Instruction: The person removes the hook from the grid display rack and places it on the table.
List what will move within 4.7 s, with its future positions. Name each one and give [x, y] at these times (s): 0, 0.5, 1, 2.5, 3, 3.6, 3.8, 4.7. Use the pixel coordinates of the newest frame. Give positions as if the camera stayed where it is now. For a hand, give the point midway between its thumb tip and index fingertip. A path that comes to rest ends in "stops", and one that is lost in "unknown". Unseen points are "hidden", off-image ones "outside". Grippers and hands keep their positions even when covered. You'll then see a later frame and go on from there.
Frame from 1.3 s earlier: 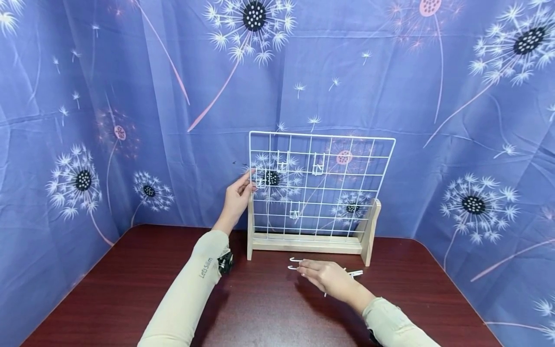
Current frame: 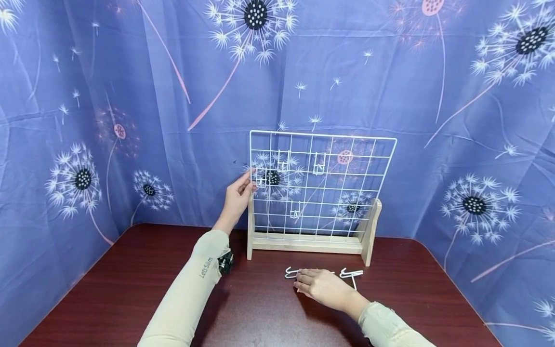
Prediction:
right hand: [300, 287] [305, 289] [302, 282] [331, 192] [329, 173] [323, 165] stops

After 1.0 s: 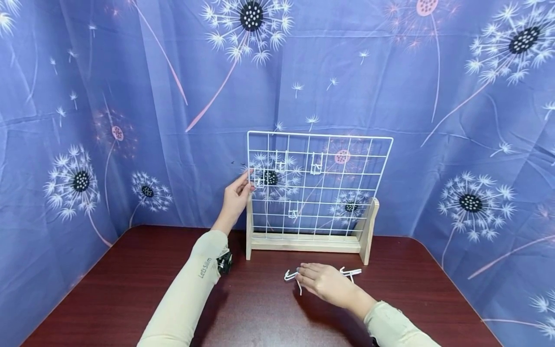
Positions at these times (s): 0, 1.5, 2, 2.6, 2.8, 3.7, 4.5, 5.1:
white metal hook: [317, 166] [317, 166] [317, 166] [317, 166] [317, 165] [316, 161] [319, 166] [328, 180]
right hand: [301, 281] [328, 191] [326, 172] [321, 165] [318, 165] [319, 163] [323, 166] [333, 181]

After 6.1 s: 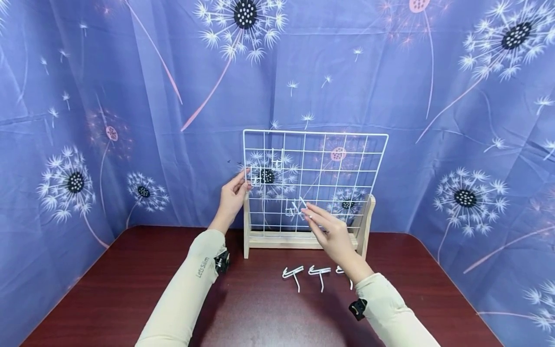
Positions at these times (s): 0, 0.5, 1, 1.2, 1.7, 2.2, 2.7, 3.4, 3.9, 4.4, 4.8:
white metal hook: [301, 209] [286, 227] [275, 244] [270, 249] [266, 258] [266, 265] [266, 271] [266, 271] [266, 273] stops
right hand: [308, 216] [291, 233] [280, 249] [277, 255] [272, 265] [270, 271] [270, 274] [269, 280] [269, 285] [269, 289] [268, 283]

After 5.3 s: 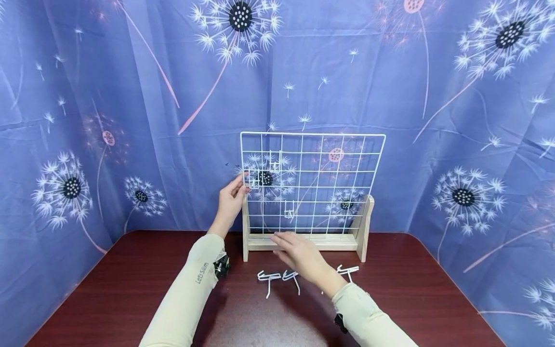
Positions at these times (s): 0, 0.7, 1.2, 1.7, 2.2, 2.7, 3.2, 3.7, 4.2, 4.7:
right hand: [275, 245] [292, 215] [293, 213] [293, 212] [293, 211] [292, 210] [294, 207] [296, 211] [299, 212] [303, 216]

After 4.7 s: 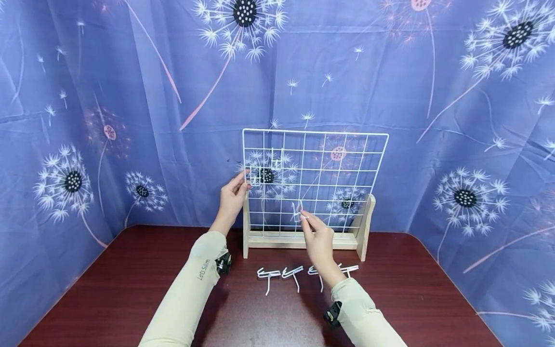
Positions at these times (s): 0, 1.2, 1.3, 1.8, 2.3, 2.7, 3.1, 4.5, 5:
white metal hook: [298, 211] [318, 227] [321, 228] [332, 240] [337, 254] [338, 264] [338, 272] [335, 284] [337, 287]
right hand: [304, 214] [325, 230] [328, 232] [340, 246] [345, 258] [344, 267] [342, 275] [342, 292] [345, 294]

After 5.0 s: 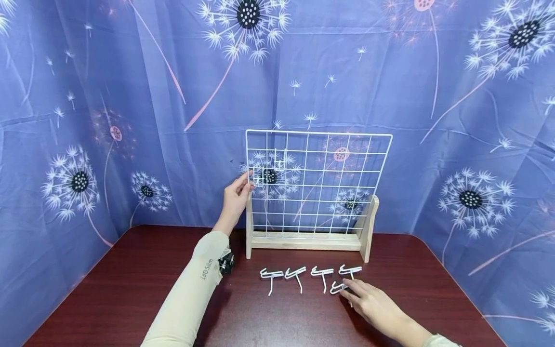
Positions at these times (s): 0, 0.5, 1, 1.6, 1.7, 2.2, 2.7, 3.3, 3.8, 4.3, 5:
right hand: [348, 295] [350, 297] [351, 298] [336, 275] [334, 271] [320, 244] [311, 215] [298, 187] [290, 172] [282, 164] [280, 162]

